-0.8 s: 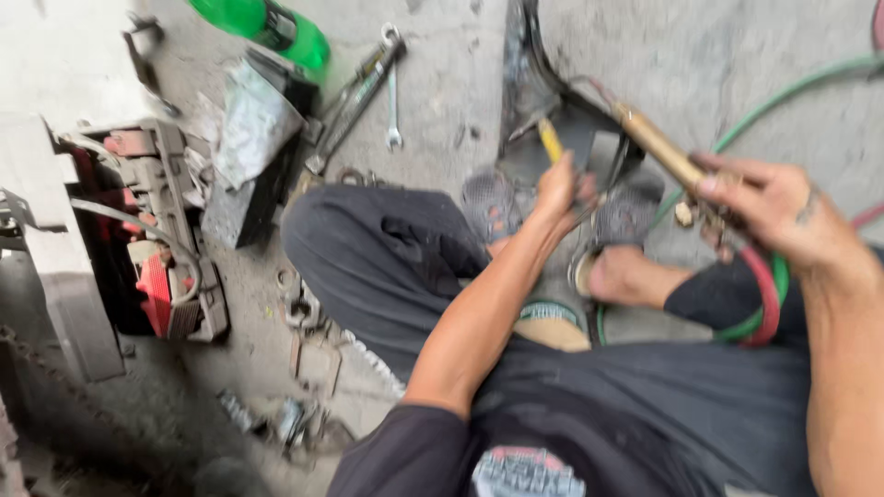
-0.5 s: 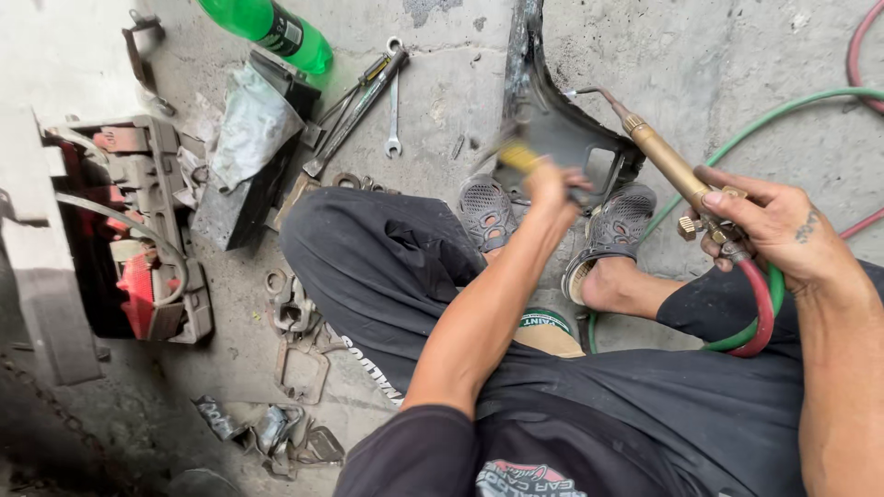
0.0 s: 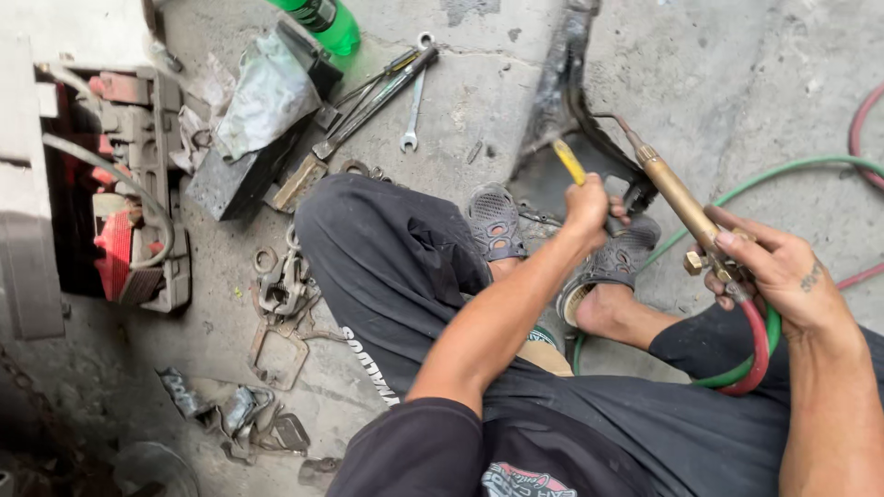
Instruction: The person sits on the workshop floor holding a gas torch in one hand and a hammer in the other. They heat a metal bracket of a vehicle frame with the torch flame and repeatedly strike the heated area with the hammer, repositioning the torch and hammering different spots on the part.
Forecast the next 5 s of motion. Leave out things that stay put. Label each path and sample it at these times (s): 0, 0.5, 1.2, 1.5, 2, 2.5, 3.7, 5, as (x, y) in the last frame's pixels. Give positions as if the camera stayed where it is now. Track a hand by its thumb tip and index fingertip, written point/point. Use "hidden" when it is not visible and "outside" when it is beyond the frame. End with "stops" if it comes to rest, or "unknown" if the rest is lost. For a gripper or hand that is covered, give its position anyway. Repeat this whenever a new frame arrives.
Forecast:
yellow-handled hammer: (575, 170) (564, 162) (459, 147) (534, 152) (524, 146) (527, 151) (410, 73) (410, 73)
left hand: (581, 171)/(592, 185) (572, 164)/(576, 182) (471, 143)/(488, 153) (554, 152)/(552, 180) (539, 151)/(545, 176) (540, 156)/(544, 178) (424, 80)/(431, 101) (424, 80)/(431, 102)

